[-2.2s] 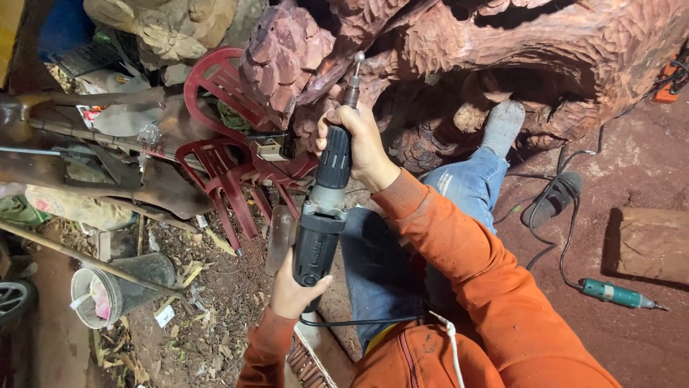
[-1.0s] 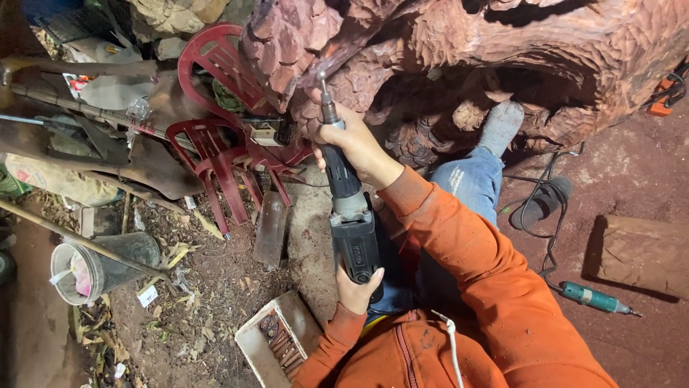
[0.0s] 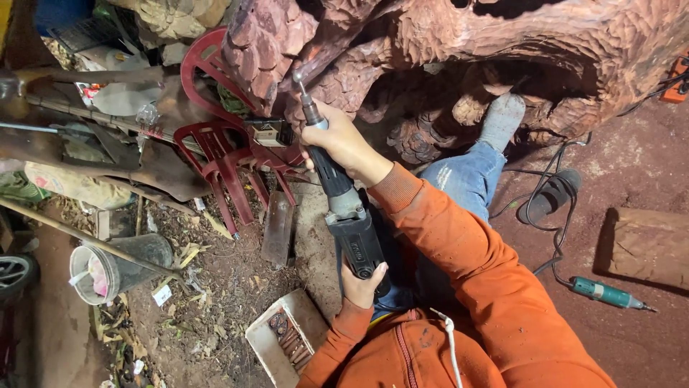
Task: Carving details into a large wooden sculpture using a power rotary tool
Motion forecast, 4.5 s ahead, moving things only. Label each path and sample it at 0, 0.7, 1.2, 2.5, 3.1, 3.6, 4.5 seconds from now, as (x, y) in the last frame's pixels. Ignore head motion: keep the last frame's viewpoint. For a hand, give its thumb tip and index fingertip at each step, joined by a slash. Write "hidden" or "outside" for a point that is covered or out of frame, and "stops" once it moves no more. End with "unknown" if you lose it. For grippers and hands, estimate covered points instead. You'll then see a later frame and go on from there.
black and grey die grinder: (344, 204) (347, 204) (345, 200) (342, 209) (344, 209) (346, 210) (394, 195)
left hand: (388, 264)/(357, 243) (393, 264)/(367, 244) (391, 263)/(362, 240) (386, 274)/(364, 251) (392, 277)/(378, 261) (393, 276)/(377, 260) (412, 270)/(398, 246)
right hand: (302, 138)/(292, 120) (298, 137)/(294, 126) (298, 133)/(296, 125) (296, 135)/(301, 131) (298, 134)/(289, 101) (300, 138)/(288, 100) (359, 123)/(362, 94)

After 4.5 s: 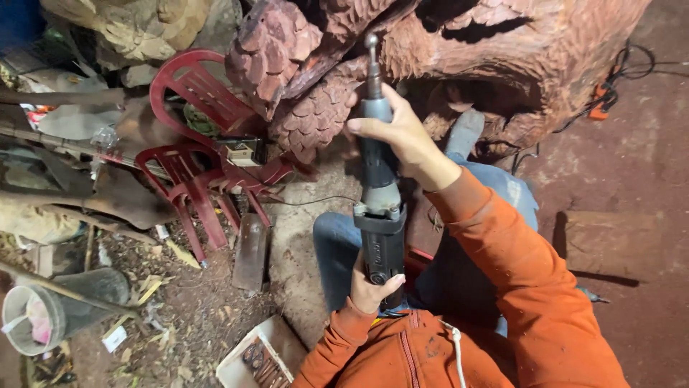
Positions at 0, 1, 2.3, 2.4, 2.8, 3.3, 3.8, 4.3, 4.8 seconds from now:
black and grey die grinder: (380, 197) (366, 178) (373, 185) (367, 188) (374, 186) (372, 187) (366, 190) stops
left hand: (400, 273)/(385, 250) (402, 270)/(383, 239) (412, 270)/(390, 242) (413, 271)/(391, 244) (415, 269)/(392, 240) (416, 266)/(394, 241) (413, 265)/(389, 240) (408, 264)/(385, 238) (405, 263)/(380, 238)
right hand: (346, 125)/(347, 99) (328, 95)/(329, 62) (333, 106)/(326, 63) (324, 116)/(315, 70) (334, 112)/(320, 62) (328, 118)/(313, 66) (324, 126)/(306, 73) (314, 125)/(304, 76) (317, 119)/(310, 79)

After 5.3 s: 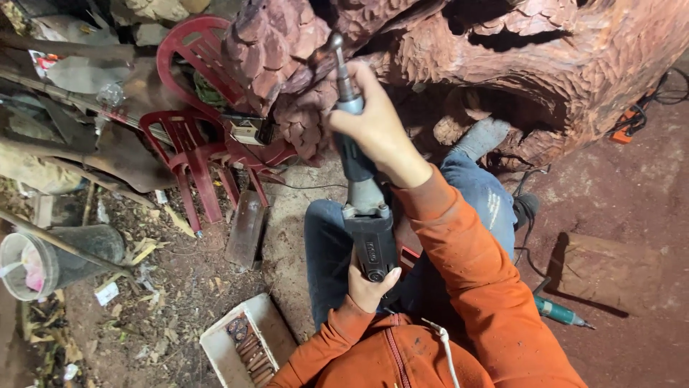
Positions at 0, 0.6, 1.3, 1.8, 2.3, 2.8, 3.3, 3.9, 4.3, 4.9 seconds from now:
black and grey die grinder: (365, 194) (378, 186) (369, 199) (417, 173) (392, 185) (393, 187) (386, 189) (386, 192) (384, 187) (378, 188)
left hand: (396, 272)/(371, 238) (406, 268)/(385, 238) (398, 276)/(376, 243) (422, 267)/(407, 231) (415, 269)/(395, 233) (416, 263)/(397, 231) (418, 262)/(394, 228) (410, 267)/(390, 235) (409, 266)/(383, 230) (406, 258)/(385, 230)
right hand: (333, 121)/(333, 78) (353, 103)/(356, 64) (332, 136)/(337, 91) (416, 78)/(415, 18) (364, 112)/(360, 47) (370, 121)/(361, 56) (355, 129)/(339, 68) (361, 129)/(349, 74) (356, 122)/(341, 77) (347, 125)/(336, 77)

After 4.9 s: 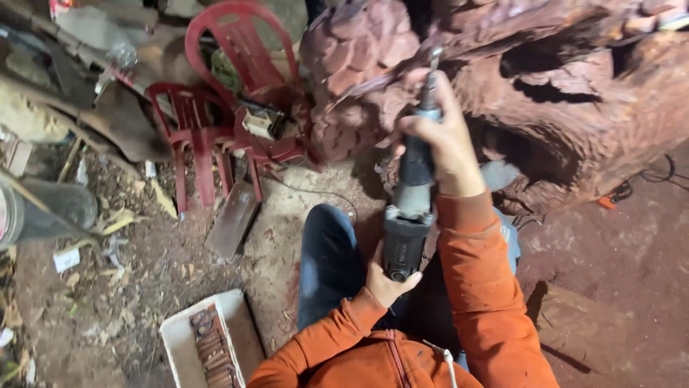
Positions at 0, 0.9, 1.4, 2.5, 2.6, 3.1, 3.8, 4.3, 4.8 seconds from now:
black and grey die grinder: (412, 199) (459, 172) (476, 170) (446, 169) (437, 169) (436, 178) (412, 194) (422, 190) (415, 191)
left hand: (417, 274)/(401, 242) (428, 271)/(427, 239) (444, 276)/(442, 240) (417, 275)/(413, 237) (415, 275)/(412, 237) (413, 284)/(407, 246) (410, 288)/(403, 259) (412, 283)/(406, 250) (412, 281)/(405, 250)
right hand: (408, 130)/(409, 81) (488, 103)/(496, 72) (507, 93)/(518, 57) (479, 93)/(494, 42) (462, 95)/(483, 21) (467, 108)/(475, 50) (424, 135)/(427, 69) (439, 131)/(449, 51) (428, 134)/(432, 60)

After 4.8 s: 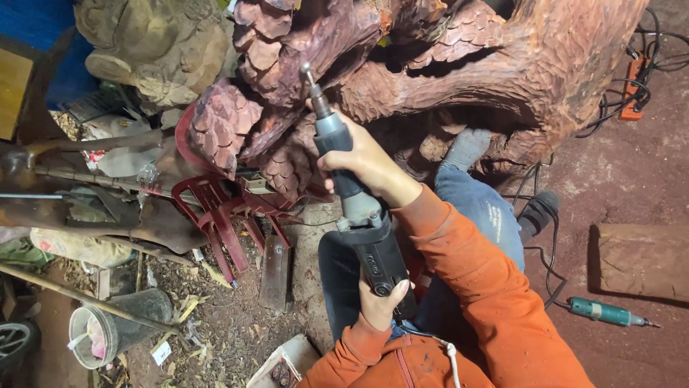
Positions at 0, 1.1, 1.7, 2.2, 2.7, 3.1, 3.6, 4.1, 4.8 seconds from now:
black and grey die grinder: (360, 208) (349, 200) (347, 200) (342, 194) (340, 199) (343, 193) (345, 199) (339, 195) (335, 195)
left hand: (405, 285)/(389, 258) (395, 278)/(379, 253) (390, 277)/(374, 252) (381, 273)/(364, 245) (385, 268)/(360, 243) (386, 269)/(362, 242) (389, 273)/(367, 249) (390, 279)/(376, 251) (379, 286)/(370, 260)
right hand: (326, 166)/(311, 107) (312, 152)/(304, 115) (313, 153)/(301, 112) (310, 143)/(299, 114) (298, 148)/(294, 121) (307, 140)/(307, 117) (305, 137)/(303, 110) (294, 127)/(295, 104) (290, 120)/(292, 93)

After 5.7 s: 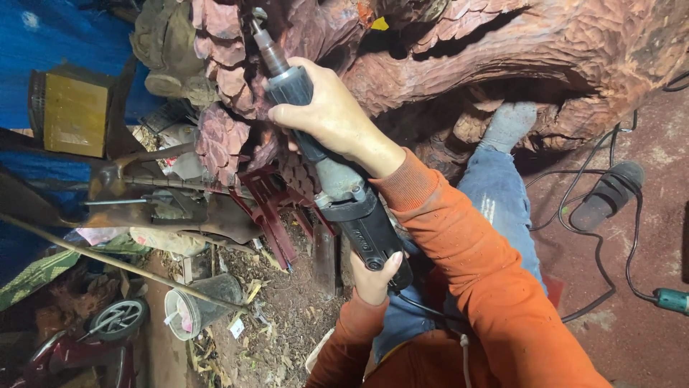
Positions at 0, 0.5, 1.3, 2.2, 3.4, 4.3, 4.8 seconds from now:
black and grey die grinder: (338, 180) (330, 180) (297, 214) (299, 216) (314, 213) (313, 215) (323, 218)
left hand: (398, 256)/(382, 236) (383, 252)/(367, 230) (353, 313)/(320, 275) (356, 322)/(322, 285) (373, 307)/(344, 280) (376, 304)/(346, 273) (388, 298)/(365, 276)
right hand: (277, 117)/(272, 89) (271, 117)/(268, 90) (255, 144)/(243, 115) (254, 144)/(237, 95) (266, 147)/(249, 98) (261, 147)/(247, 104) (270, 162)/(254, 105)

